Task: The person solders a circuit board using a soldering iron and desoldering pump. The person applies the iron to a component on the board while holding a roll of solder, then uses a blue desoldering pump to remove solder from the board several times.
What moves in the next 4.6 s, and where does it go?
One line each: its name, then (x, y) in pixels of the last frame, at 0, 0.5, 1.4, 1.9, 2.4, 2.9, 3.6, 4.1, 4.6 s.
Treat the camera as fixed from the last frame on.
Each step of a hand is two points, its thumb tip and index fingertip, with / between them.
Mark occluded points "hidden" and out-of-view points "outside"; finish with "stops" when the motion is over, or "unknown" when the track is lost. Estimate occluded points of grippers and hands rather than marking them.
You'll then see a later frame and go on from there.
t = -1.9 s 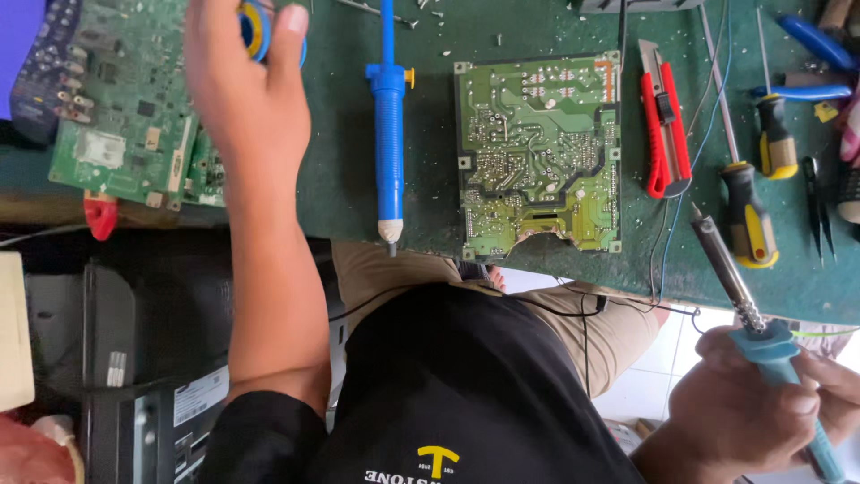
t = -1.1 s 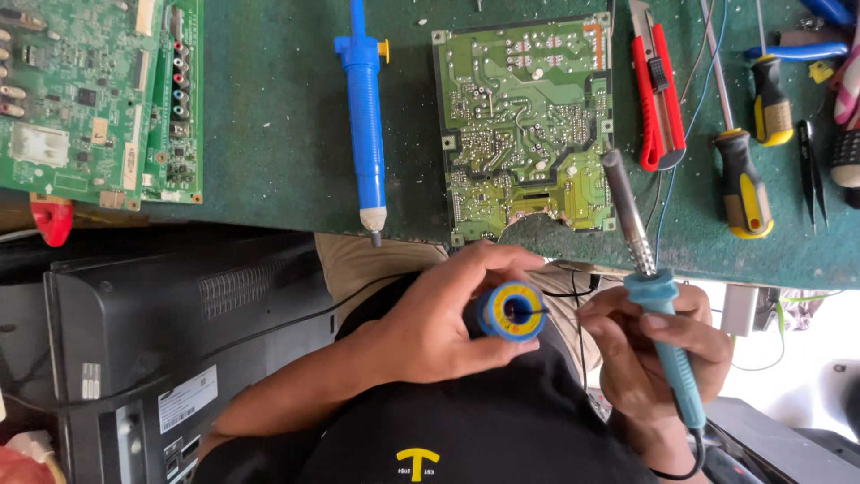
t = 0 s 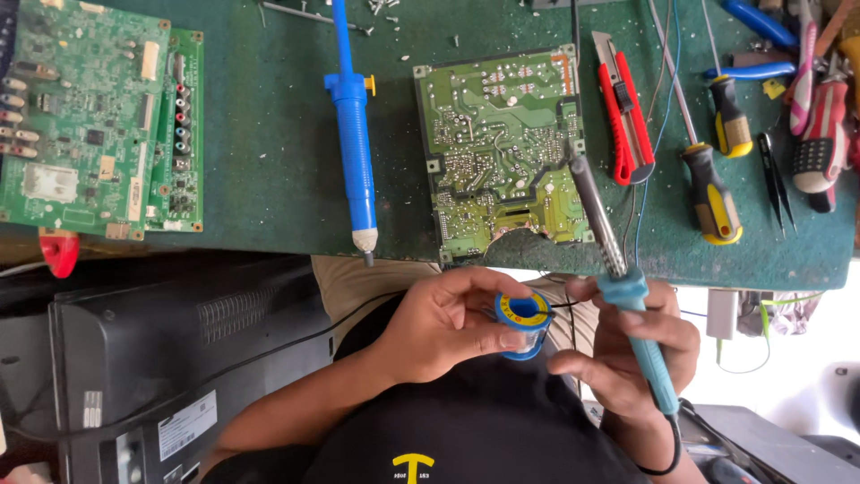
soldering iron with light blue handle: (623, 289) (644, 293) (650, 311) (615, 294) (598, 281) stops
blue and yellow solder spool: (521, 320) (522, 330) (409, 246) (414, 234) (423, 232) (424, 234) (426, 236) stops
left hand: (517, 348)/(526, 298) (519, 340)/(530, 308) (450, 225)/(419, 227) (449, 214)/(428, 217) (458, 213)/(436, 216) (460, 213)/(437, 216) (462, 213)/(440, 216) (458, 214)/(435, 216) (466, 219)/(440, 215)
right hand: (561, 372)/(629, 321) (592, 322)/(656, 332) (671, 343)/(685, 321) (641, 309)/(648, 306) (622, 294)/(627, 292) stops

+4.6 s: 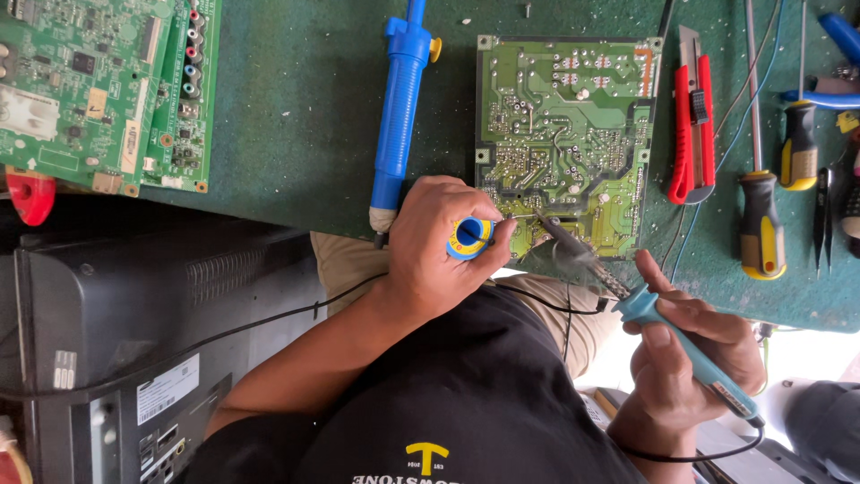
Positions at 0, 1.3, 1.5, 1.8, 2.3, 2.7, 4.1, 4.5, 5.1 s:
soldering iron with light blue handle: (638, 305) (637, 306) (638, 306) (639, 304) (765, 319) outside (786, 319) (780, 327) outside
blue and yellow solder spool: (470, 237) (475, 238) (476, 238) (462, 244) (308, 89) (312, 107) stops
left hand: (514, 220)/(490, 214) (514, 219)/(498, 217) (514, 219)/(500, 220) (513, 230)/(484, 221) (336, 77)/(302, 35) (369, 101)/(314, 66) unknown
right hand: (663, 328)/(667, 319) (663, 329)/(665, 319) (663, 328)/(666, 316) (662, 328)/(667, 316) (813, 363)/(810, 345) outside (827, 345)/(798, 327) (820, 350)/(790, 332) outside

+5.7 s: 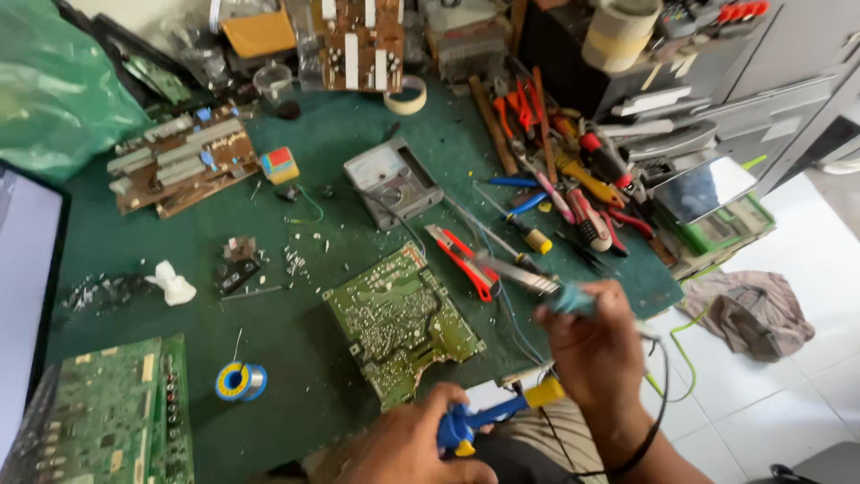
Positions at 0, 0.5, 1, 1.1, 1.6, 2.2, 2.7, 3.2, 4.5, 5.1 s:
soldering iron with light blue handle: (567, 298) (557, 324) (492, 363) (492, 362) (492, 367) (488, 366) (486, 367) (484, 366) (509, 407) (516, 333)
blue desoldering pump with yellow plunger: (464, 423) (299, 382) (308, 363) (307, 364) (306, 363) (240, 380) (293, 351) (314, 345) (445, 454) (325, 409)
left hand: (489, 464)/(464, 404) (338, 373)/(317, 356) (342, 360)/(326, 338) (341, 359)/(325, 338) (342, 359)/(325, 337) (215, 419)/(267, 348) (308, 388)/(311, 317) (333, 378)/(329, 311) outside/(492, 418) (366, 406)/(346, 390)
right hand: (598, 306)/(579, 300) (581, 330)/(585, 327) (507, 364)/(516, 361) (507, 363)/(516, 362) (507, 364)/(513, 364) (503, 363)/(507, 361) (499, 364)/(504, 363) (496, 364)/(501, 364) (558, 421)/(553, 391) (546, 332)/(541, 327)

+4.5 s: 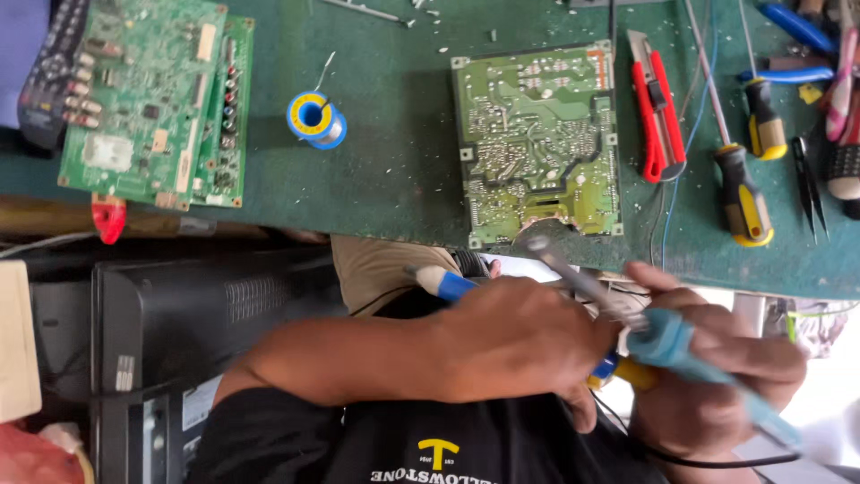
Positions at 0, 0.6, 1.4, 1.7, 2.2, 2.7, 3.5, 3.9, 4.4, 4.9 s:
soldering iron with light blue handle: (656, 336) (678, 247) (621, 279) (620, 278) (617, 275) (612, 274) (609, 274) (603, 273) (770, 277) (635, 319)
blue desoldering pump with yellow plunger: (544, 336) (425, 216) (432, 203) (432, 202) (386, 181) (384, 154) (447, 157) (480, 178) (486, 229) (567, 348)
left hand: (580, 425)/(593, 319) (463, 234)/(443, 202) (454, 223)/(451, 178) (454, 222)/(449, 175) (422, 196)/(417, 170) (371, 187)/(403, 96) (456, 216)/(470, 110) (510, 237)/(517, 145) (506, 292)/(502, 209) (578, 429)/(588, 314)
right hand: (744, 400)/(728, 351) (732, 271)/(718, 258) (646, 289)/(649, 289) (644, 289)/(648, 287) (641, 284)/(647, 284) (636, 285)/(639, 281) (625, 284)/(637, 279) (617, 287)/(629, 282) (839, 328)/(805, 299) (706, 363)/(685, 328)

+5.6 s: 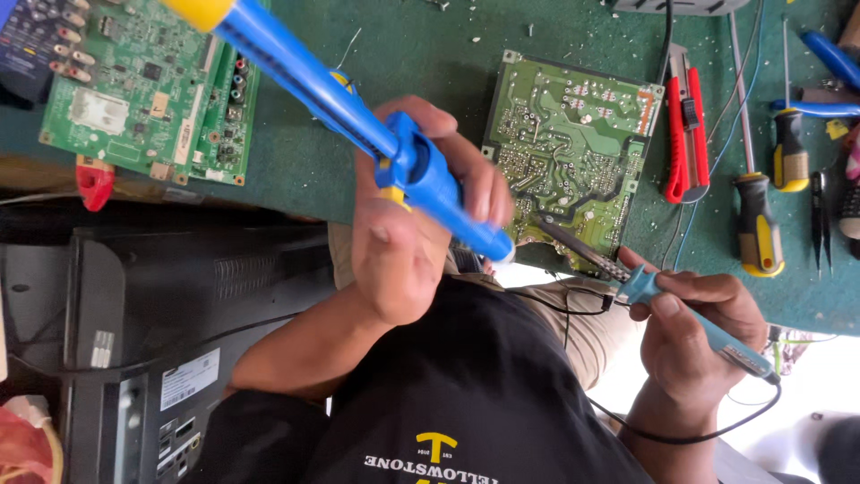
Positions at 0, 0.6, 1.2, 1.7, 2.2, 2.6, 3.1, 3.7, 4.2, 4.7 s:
soldering iron with light blue handle: (638, 286) (635, 283) (633, 283) (631, 283) (631, 283) (684, 292) (798, 341) (769, 272) (694, 232) (787, 304)
blue and yellow solder spool: (336, 89) (336, 89) (336, 89) (336, 89) (336, 89) (336, 89) (336, 89) (336, 89) (336, 89) (324, 109)
blue desoldering pump with yellow plunger: (417, 164) (458, 164) (471, 157) (485, 160) (492, 164) (500, 190) (541, 335) (491, 266) (410, 94) (402, 92)
left hand: (393, 218)/(446, 134) (450, 234)/(475, 108) (486, 221)/(489, 101) (509, 230)/(510, 110) (518, 239)/(520, 113) (526, 247)/(535, 193) (544, 414)/(529, 313) (509, 340)/(495, 243) (408, 134)/(393, 69) (330, 132)/(318, 80)
right hand: (665, 295)/(668, 293) (664, 292)/(668, 292) (660, 294)/(664, 289) (659, 293)/(663, 289) (659, 290)/(659, 287) (715, 307)/(715, 310) outside/(809, 364) (722, 307)/(760, 299) (603, 262)/(680, 255) (795, 362)/(783, 324)

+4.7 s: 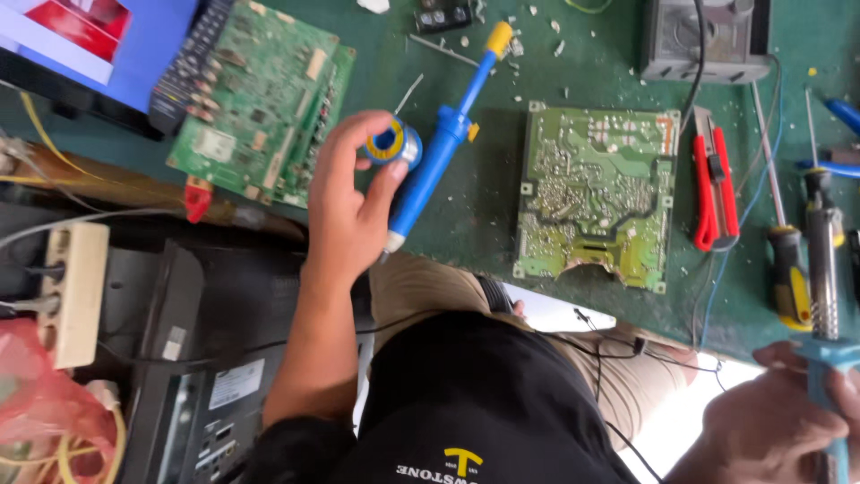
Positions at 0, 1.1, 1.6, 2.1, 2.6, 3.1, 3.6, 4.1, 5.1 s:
soldering iron with light blue handle: (830, 352) (714, 347) (789, 394) (701, 384) (692, 379) stops
blue and yellow solder spool: (392, 144) (521, 295) (507, 275) (533, 266) (532, 265) (531, 265) (530, 264) (528, 263) (536, 269)
left hand: (394, 162)/(390, 121) (557, 305)/(544, 285) (546, 278)/(525, 263) (573, 262)/(558, 256) (572, 264)/(558, 257) (572, 265)/(557, 256) (571, 266)/(556, 257) (571, 264)/(556, 252) (576, 270)/(562, 262)
right hand: (842, 413)/(827, 373) (663, 374)/(713, 386) (796, 431)/(828, 421) (729, 409)/(736, 399) (715, 405)/(724, 397) (701, 400)/(718, 392) (704, 402)/(719, 386) (706, 401)/(722, 386) (695, 403)/(719, 388)

